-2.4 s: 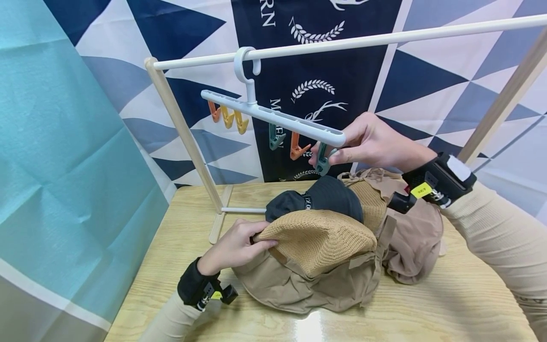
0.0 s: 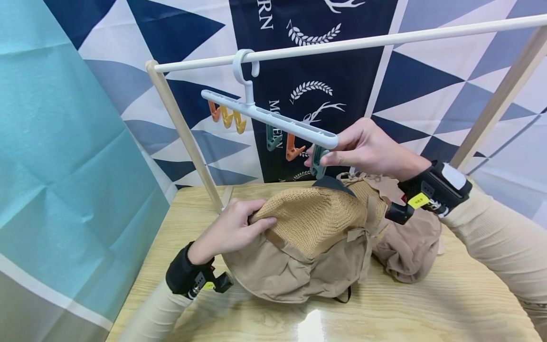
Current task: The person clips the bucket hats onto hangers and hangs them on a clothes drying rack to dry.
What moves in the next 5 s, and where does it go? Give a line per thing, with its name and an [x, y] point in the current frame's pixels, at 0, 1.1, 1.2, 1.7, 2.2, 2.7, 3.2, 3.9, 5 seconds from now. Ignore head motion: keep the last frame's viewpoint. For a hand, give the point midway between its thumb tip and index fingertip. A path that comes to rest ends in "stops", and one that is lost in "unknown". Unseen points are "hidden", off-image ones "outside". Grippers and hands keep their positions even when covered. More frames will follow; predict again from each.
tan bucket hat with woven crown: [303, 244] [307, 240] [308, 240] [310, 238] [311, 237] [311, 237] [312, 237] [314, 241] [316, 241]
left hand: [281, 222] [290, 215] [292, 214] [299, 211] [302, 209] [303, 208] [303, 208] [305, 207] [303, 202]

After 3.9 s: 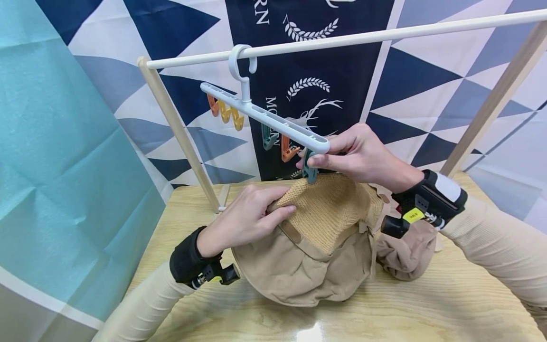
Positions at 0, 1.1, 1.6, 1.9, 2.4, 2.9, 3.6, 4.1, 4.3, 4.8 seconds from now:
left hand: [302, 206] [300, 201] [301, 201] [302, 200] [304, 200] [302, 201] [301, 205] [283, 198] [272, 193] [243, 184]
right hand: [315, 162] [316, 163] [316, 164] [315, 165] [316, 167] [314, 170] stops

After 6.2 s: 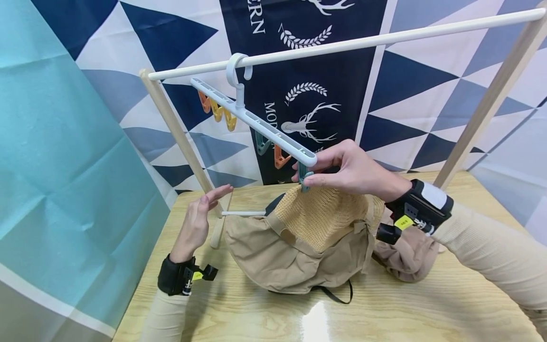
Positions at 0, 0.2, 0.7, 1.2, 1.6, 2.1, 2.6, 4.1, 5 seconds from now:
left hand: [228, 190] [229, 190] [234, 190] [236, 190] [237, 189] [238, 189] [237, 188] [234, 187] [247, 194]
right hand: [309, 178] [309, 177] [313, 169] [342, 158] [359, 154] [378, 150] [389, 158] [389, 164] [362, 188]

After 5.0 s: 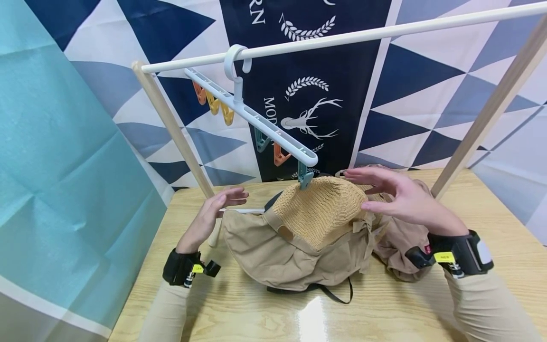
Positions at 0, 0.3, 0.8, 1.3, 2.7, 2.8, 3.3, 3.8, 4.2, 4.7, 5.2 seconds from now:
tan bucket hat with woven crown: [304, 235] [303, 236] [302, 234] [303, 237] [365, 213] [368, 211] [371, 213] [368, 215] stops
light blue hanger with colored clips: [247, 112] [247, 112] [247, 112] [247, 112] [281, 104] [286, 104] stops
left hand: [245, 192] [245, 192] [245, 193] [245, 193] [248, 192] [248, 192] [251, 196] [254, 199] [259, 207] [260, 207] [266, 210]
right hand: [364, 187] [359, 193] [351, 199] [354, 200] [419, 178] [424, 177] [426, 178] [423, 180] stops

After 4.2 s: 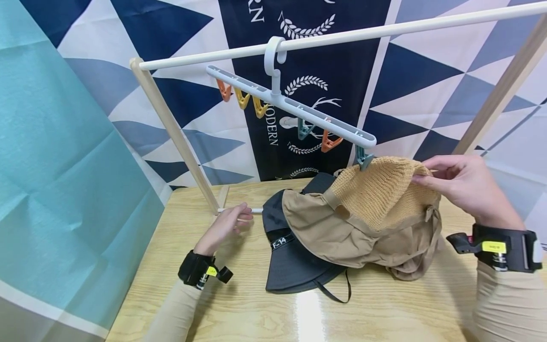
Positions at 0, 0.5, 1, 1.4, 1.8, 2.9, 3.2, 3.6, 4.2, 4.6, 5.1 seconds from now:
black bucket hat: [294, 244] [294, 244] [294, 244] [294, 244] [294, 244] [287, 249] [286, 248] [286, 247] [277, 239] [272, 235] [273, 236]
left hand: [258, 208] [259, 208] [265, 211] [270, 214] [280, 224] [286, 235] [288, 235] [288, 236] [274, 229] [265, 228] [263, 227]
right hand: [422, 179] [420, 179] [420, 179] [419, 180] [414, 181] [410, 183] stops

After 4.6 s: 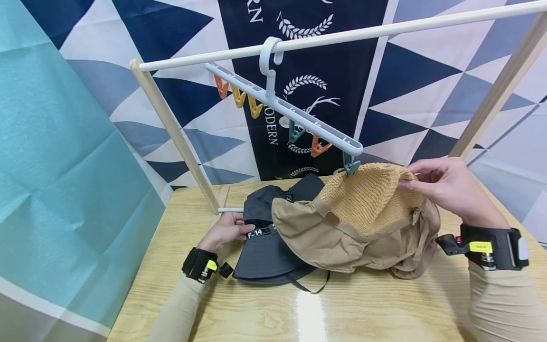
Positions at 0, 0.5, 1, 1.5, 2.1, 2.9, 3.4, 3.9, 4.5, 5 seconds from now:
black bucket hat: [271, 235] [272, 236] [272, 236] [273, 236] [274, 237] [268, 223] [267, 213] [266, 201] [263, 187] [248, 173]
left hand: [265, 227] [263, 227] [261, 227] [270, 235] [272, 240] [267, 226] [265, 220] [260, 216] [246, 207] [229, 197]

